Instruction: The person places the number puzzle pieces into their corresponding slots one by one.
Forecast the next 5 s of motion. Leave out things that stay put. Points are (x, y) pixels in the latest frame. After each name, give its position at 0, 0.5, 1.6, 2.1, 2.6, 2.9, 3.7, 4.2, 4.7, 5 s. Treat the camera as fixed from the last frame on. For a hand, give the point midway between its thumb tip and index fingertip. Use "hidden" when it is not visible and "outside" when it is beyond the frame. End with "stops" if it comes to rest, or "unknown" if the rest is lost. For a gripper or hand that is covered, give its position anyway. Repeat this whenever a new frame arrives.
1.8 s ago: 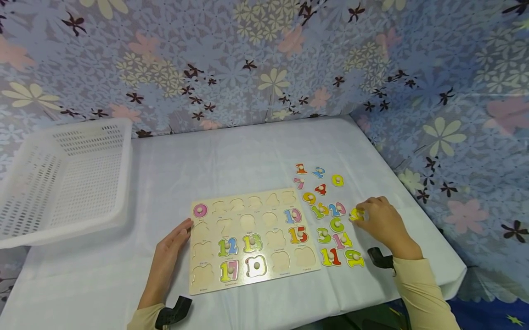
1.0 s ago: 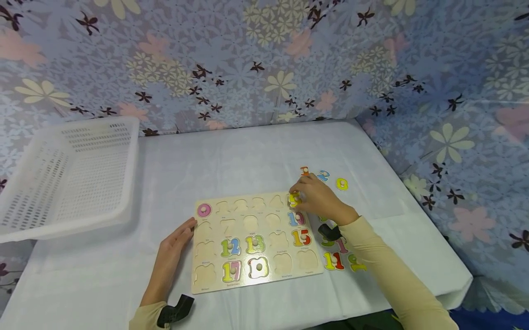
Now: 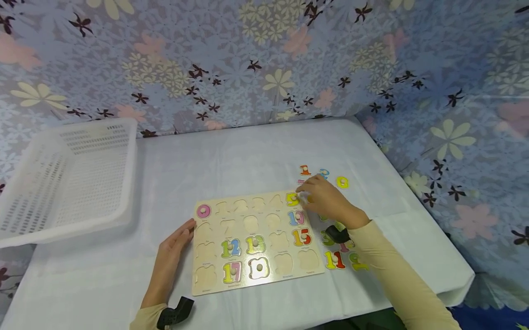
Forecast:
yellow-green number 19 puzzle piece: (357, 262) (357, 262) (360, 264) (359, 266) (358, 268) (355, 270) (286, 263) stops
right hand: (306, 200) (346, 224) (364, 265) (359, 267) (362, 269) (357, 269) (292, 264) (288, 264) (311, 228) (338, 194)

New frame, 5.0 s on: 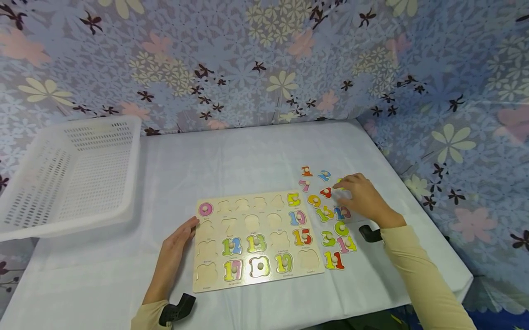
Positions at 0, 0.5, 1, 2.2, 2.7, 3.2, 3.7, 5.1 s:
yellow number 8 puzzle piece: (341, 182) (343, 184) (337, 180) (251, 222) stops
green number 3 puzzle piece: (328, 238) (328, 238) (328, 238) (328, 238) (328, 238) (328, 238) (327, 238) (261, 202)
right hand: (340, 195) (346, 186) (339, 181) (255, 226) (287, 216) (330, 233) (331, 238) (266, 202)

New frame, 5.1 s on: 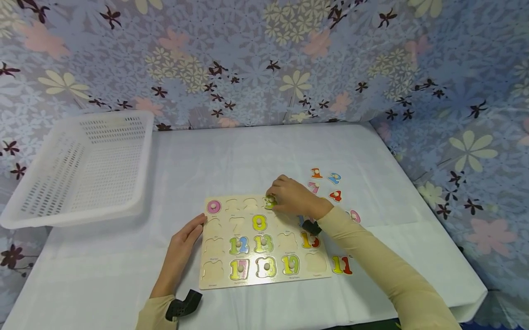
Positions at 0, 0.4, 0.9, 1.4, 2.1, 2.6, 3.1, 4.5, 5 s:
blue-pink number 20 puzzle piece: (355, 216) (355, 216) (355, 216) (355, 216) (355, 216) (354, 217) (358, 216) (318, 263) (317, 263)
right hand: (276, 202) (273, 205) (274, 203) (285, 202) (353, 210) (356, 217) (361, 216) (321, 263) (351, 257)

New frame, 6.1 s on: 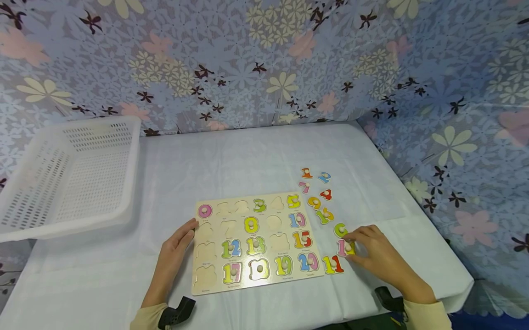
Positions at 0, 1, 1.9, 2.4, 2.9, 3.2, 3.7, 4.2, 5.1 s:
pink-yellow number 14 puzzle piece: (346, 247) (279, 242) stops
green number 6 puzzle piece: (341, 230) (341, 230) (340, 229) (340, 229) (339, 225) (303, 212) (215, 230) (199, 231) (201, 230)
right hand: (350, 247) (284, 242) (307, 227) (344, 227) (341, 225) (305, 213) (221, 231) (205, 233) (212, 230)

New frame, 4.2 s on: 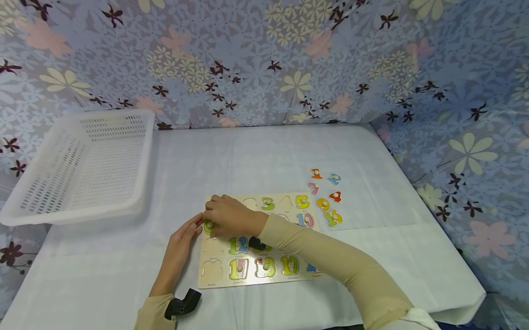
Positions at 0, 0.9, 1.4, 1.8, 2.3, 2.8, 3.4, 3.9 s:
blue number 2 puzzle piece: (335, 179) (335, 179) (335, 179) (335, 177) (333, 178) (282, 187) (250, 204) (250, 204)
right hand: (215, 229) (221, 227) (279, 195) (336, 176) (338, 179) (287, 189) (256, 206) (271, 201)

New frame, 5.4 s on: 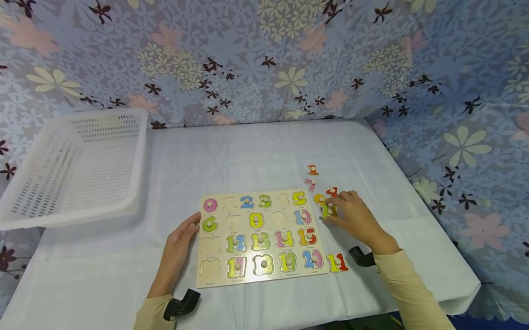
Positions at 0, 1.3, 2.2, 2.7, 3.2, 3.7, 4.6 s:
green-yellow number 16 puzzle piece: (329, 210) (200, 272) (204, 271) (209, 269) stops
yellow-red number 11 puzzle piece: (337, 263) (337, 263) (337, 263) (337, 263) (337, 263) (338, 261) (237, 246)
right hand: (329, 212) (208, 268) (215, 268) (240, 256) (317, 247) (342, 263) (246, 246)

